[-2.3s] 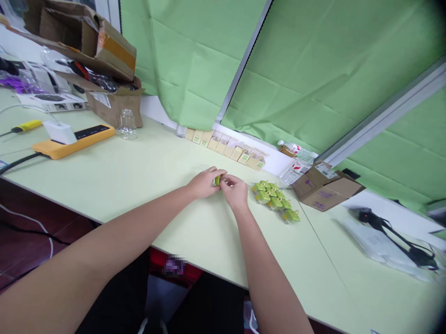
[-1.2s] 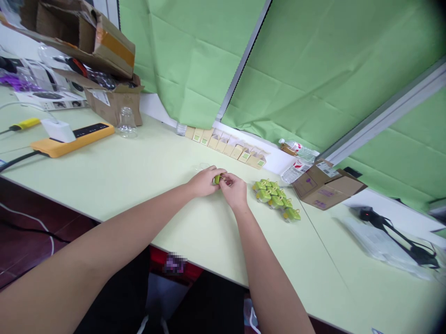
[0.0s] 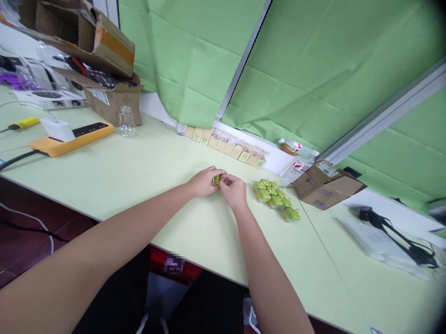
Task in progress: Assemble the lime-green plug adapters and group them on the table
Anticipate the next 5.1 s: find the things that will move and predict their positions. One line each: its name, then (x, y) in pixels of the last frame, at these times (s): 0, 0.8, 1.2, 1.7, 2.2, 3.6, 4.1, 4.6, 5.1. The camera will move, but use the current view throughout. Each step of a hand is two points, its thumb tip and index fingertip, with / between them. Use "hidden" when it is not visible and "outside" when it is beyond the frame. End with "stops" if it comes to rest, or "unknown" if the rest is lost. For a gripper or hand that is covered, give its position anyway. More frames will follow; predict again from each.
lime-green adapter shell: (216, 180) (216, 180) (216, 181) (215, 178) (215, 182) (218, 178) (220, 178) (222, 177) (226, 176)
left hand: (218, 185)/(228, 176) (217, 186)/(226, 178) (218, 187)/(227, 179) (217, 184)/(225, 174) (217, 186)/(225, 177) (220, 185)/(229, 174) (221, 185)/(229, 173) (225, 186)/(230, 170) (221, 174)/(223, 173)
right hand: (222, 181)/(218, 179) (221, 182)/(216, 179) (221, 182)/(216, 181) (220, 178)/(217, 176) (219, 181)/(215, 180) (222, 178)/(224, 179) (221, 177)/(221, 179) (222, 176)/(223, 178) (226, 174)/(230, 175)

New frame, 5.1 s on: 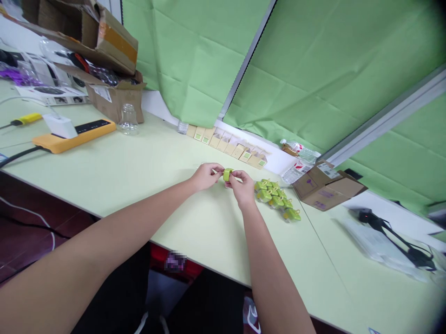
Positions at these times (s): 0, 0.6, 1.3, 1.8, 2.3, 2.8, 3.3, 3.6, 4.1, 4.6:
lime-green adapter shell: (227, 175) (224, 178) (220, 179) (219, 180) (219, 180) (219, 181) (219, 178) (217, 175) (217, 181) (217, 181)
left hand: (223, 174)/(225, 172) (218, 179)/(225, 173) (220, 187)/(228, 180) (219, 189)/(227, 180) (219, 189)/(227, 181) (220, 189)/(228, 180) (220, 186)/(226, 178) (219, 183)/(223, 171) (219, 187)/(226, 181) (219, 187)/(226, 179)
right hand: (227, 173)/(232, 175) (224, 179)/(225, 178) (224, 181)/(224, 182) (223, 182)/(222, 183) (222, 182)/(222, 183) (223, 182)/(222, 183) (227, 178)/(227, 180) (232, 177)/(232, 175) (222, 181)/(219, 179) (221, 182)/(217, 181)

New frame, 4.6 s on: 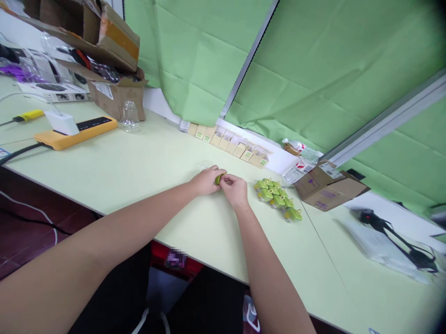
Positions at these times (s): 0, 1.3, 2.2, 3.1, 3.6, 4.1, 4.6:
lime-green adapter shell: (218, 179) (222, 176) (228, 175) (227, 178) (222, 173) stops
white plug insert: hidden hidden hidden hidden hidden (234, 185) (229, 176)
left hand: (220, 186)/(228, 178) (226, 184)/(232, 173) (222, 174)/(223, 176) (223, 178)/(224, 177) (222, 173)/(223, 172) (219, 169)/(216, 169) (220, 170)/(217, 172)
right hand: (223, 180)/(219, 180) (225, 174)/(225, 174) (226, 174)/(228, 171) (224, 175)/(228, 173) (224, 173)/(225, 168) (227, 186)/(229, 179) (226, 179)/(234, 174)

